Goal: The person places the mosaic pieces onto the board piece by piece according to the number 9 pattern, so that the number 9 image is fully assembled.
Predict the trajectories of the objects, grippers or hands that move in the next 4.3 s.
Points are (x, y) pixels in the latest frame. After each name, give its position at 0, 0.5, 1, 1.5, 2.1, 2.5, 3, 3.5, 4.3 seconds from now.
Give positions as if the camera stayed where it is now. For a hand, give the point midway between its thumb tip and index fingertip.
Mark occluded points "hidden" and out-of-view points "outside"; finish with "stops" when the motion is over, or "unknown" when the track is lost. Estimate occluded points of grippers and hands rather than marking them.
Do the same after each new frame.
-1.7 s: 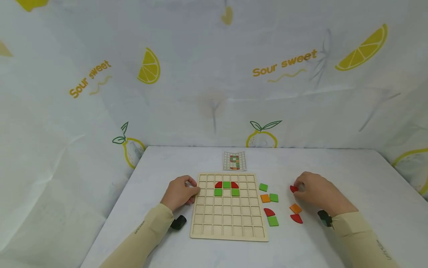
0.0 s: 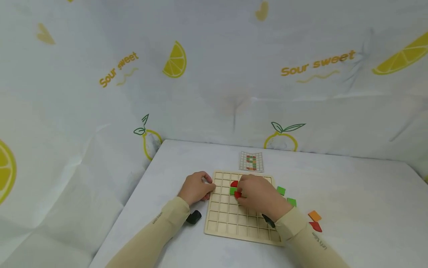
right hand: (246, 201) (243, 202) (243, 202) (242, 202) (243, 202) (261, 199) (299, 203) (303, 205) (301, 207)

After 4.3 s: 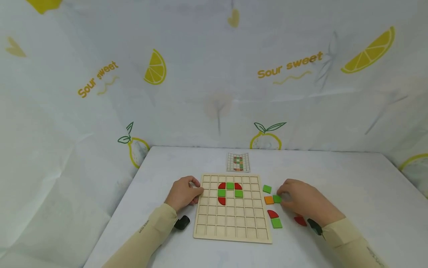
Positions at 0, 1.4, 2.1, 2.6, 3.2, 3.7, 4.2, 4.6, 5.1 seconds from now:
green square tile: (277, 199) (276, 194) (243, 195) (231, 199) stops
right hand: (286, 203) (284, 200) (252, 199) (239, 201) stops

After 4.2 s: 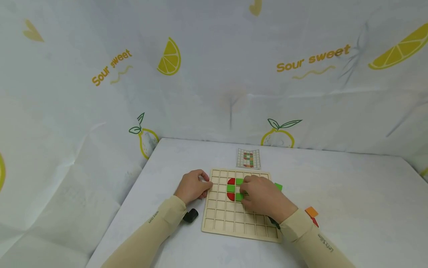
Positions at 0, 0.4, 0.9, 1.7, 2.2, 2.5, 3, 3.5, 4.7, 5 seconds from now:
orange square tile: (312, 211) (312, 211) (312, 211) (312, 211) (312, 211) (312, 210) (307, 205) (288, 197) (248, 197) (248, 198)
right hand: (249, 199) (249, 200) (249, 200) (290, 204) (320, 216) (324, 216) (317, 211) (296, 203) (256, 200) (256, 200)

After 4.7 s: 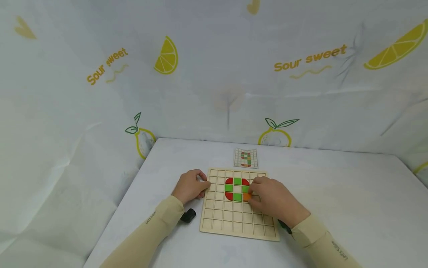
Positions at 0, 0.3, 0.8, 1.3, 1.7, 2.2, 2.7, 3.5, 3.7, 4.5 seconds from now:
green square tile: (276, 187) (276, 187) (276, 187) (276, 187) (276, 187) (276, 187) (276, 187) (276, 186) (276, 186) (256, 196)
right hand: (255, 200) (255, 200) (255, 200) (254, 200) (256, 198) (279, 193) (284, 191) (284, 191) (284, 191) (265, 202)

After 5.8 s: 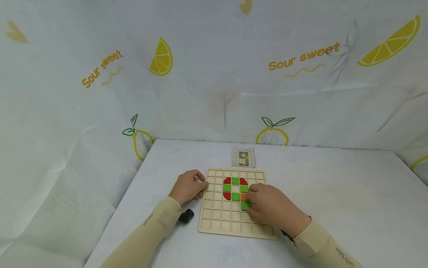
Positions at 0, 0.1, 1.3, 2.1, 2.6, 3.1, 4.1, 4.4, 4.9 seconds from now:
green square tile: (282, 220) (282, 220) (282, 220) (282, 220) (281, 221) (283, 220) (253, 209) (246, 212) (246, 214)
right hand: (253, 208) (253, 208) (263, 207) (292, 227) (290, 227) (292, 227) (260, 214) (255, 216) (255, 218)

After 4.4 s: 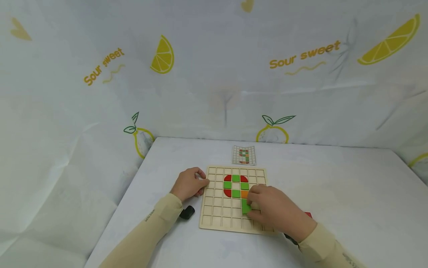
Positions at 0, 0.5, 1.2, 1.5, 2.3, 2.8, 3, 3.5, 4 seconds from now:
right hand: (255, 213) (256, 215) (256, 215) (255, 215) (261, 211) (305, 220) (312, 222) (317, 219) (308, 219)

